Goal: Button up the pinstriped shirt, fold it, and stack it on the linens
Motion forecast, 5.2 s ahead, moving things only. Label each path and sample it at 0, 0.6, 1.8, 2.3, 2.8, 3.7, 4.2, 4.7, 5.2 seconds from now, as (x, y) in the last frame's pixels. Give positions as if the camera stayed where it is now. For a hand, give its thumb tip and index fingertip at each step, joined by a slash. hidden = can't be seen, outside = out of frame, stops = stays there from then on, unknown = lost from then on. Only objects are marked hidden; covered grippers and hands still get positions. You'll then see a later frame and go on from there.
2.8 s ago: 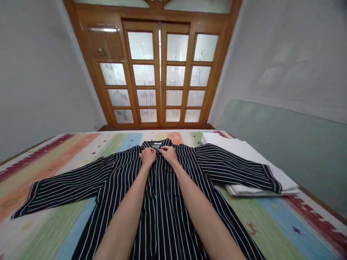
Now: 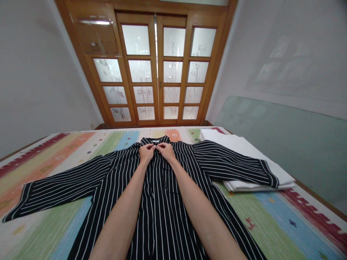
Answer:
left hand: (154, 146)/(155, 145) (155, 146)/(157, 146) (154, 145)/(156, 146) (149, 148)/(146, 145) (146, 148)/(149, 141) (146, 151)/(141, 147) (152, 157)/(154, 155) (153, 156)/(155, 157) (151, 159)/(154, 160)
right hand: (157, 147)/(155, 147) (158, 147)/(157, 148) (158, 145)/(156, 147) (159, 147)/(157, 144) (154, 150)/(153, 149) (156, 149)/(154, 145) (157, 151)/(155, 153) (156, 153)/(156, 157) (154, 156)/(154, 158)

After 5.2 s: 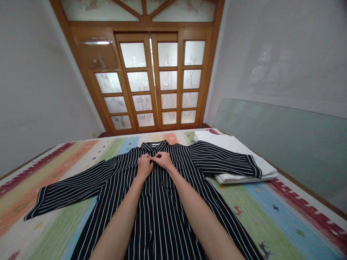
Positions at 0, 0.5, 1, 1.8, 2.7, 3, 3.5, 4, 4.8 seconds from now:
right hand: (153, 158)/(154, 160) (154, 159)/(155, 161) (158, 156)/(155, 160) (158, 156)/(155, 160) (160, 155)/(154, 158) (158, 155)/(154, 159) (158, 156)/(154, 160) (156, 158)/(154, 159) (156, 158)/(154, 159)

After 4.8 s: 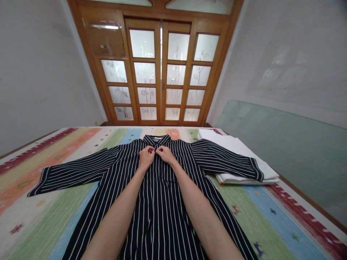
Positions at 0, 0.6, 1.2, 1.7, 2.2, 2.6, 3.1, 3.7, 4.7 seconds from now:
left hand: (152, 151)/(155, 150) (152, 154)/(155, 152) (153, 159)/(156, 157) (152, 164)/(156, 161) (152, 164)/(155, 162) (154, 162)/(155, 161) (155, 160)/(153, 161) (154, 162)/(156, 162) (154, 162)/(156, 160)
right hand: (157, 151)/(155, 153) (156, 153)/(155, 153) (156, 156)/(155, 154) (157, 170)/(153, 167) (153, 162)/(156, 166) (158, 161)/(158, 166) (159, 161)/(158, 165) (157, 163)/(158, 166) (157, 160)/(158, 164)

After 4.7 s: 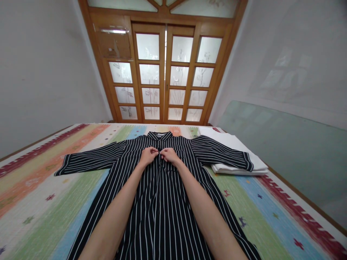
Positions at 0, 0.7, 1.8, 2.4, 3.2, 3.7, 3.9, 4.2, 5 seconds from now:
left hand: (157, 154)/(159, 153) (157, 154)/(159, 153) (158, 154)/(159, 155) (156, 153)/(158, 155) (156, 153)/(157, 155) (156, 153)/(157, 155) (156, 154)/(157, 156) (155, 154)/(157, 155) (155, 169)/(158, 168)
right hand: (160, 153)/(160, 155) (161, 153)/(160, 155) (159, 154)/(159, 156) (159, 155)/(158, 156) (160, 155)/(159, 155) (160, 154)/(159, 156) (160, 154)/(159, 156) (159, 155)/(158, 155) (153, 166)/(158, 169)

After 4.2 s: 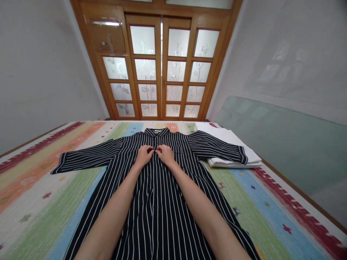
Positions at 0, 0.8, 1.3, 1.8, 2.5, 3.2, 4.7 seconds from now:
left hand: (152, 151)/(154, 151) (152, 165)/(155, 164) (153, 162)/(157, 162) (155, 163)/(156, 163) (158, 164)/(156, 163) (157, 164)/(156, 163) (154, 162)/(155, 162)
right hand: (156, 151)/(155, 152) (150, 162)/(155, 165) (154, 164)/(156, 165) (156, 162)/(160, 166) (159, 160)/(158, 162) (158, 161)/(158, 163) (156, 164)/(155, 165)

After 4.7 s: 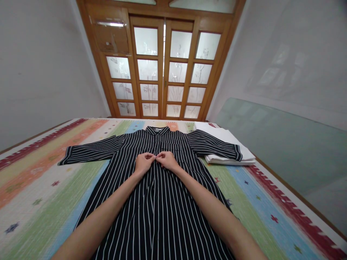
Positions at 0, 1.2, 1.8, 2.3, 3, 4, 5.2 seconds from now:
left hand: (155, 157)/(155, 157) (155, 160)/(155, 159) (153, 174)/(155, 175) (153, 174)/(156, 168) (155, 178)/(158, 176) (157, 177)/(157, 177) (159, 173)/(157, 175)
right hand: (156, 159)/(155, 160) (158, 158)/(158, 160) (153, 183)/(158, 180) (156, 175)/(159, 178) (160, 172)/(160, 175) (159, 174)/(158, 177) (158, 178)/(158, 177)

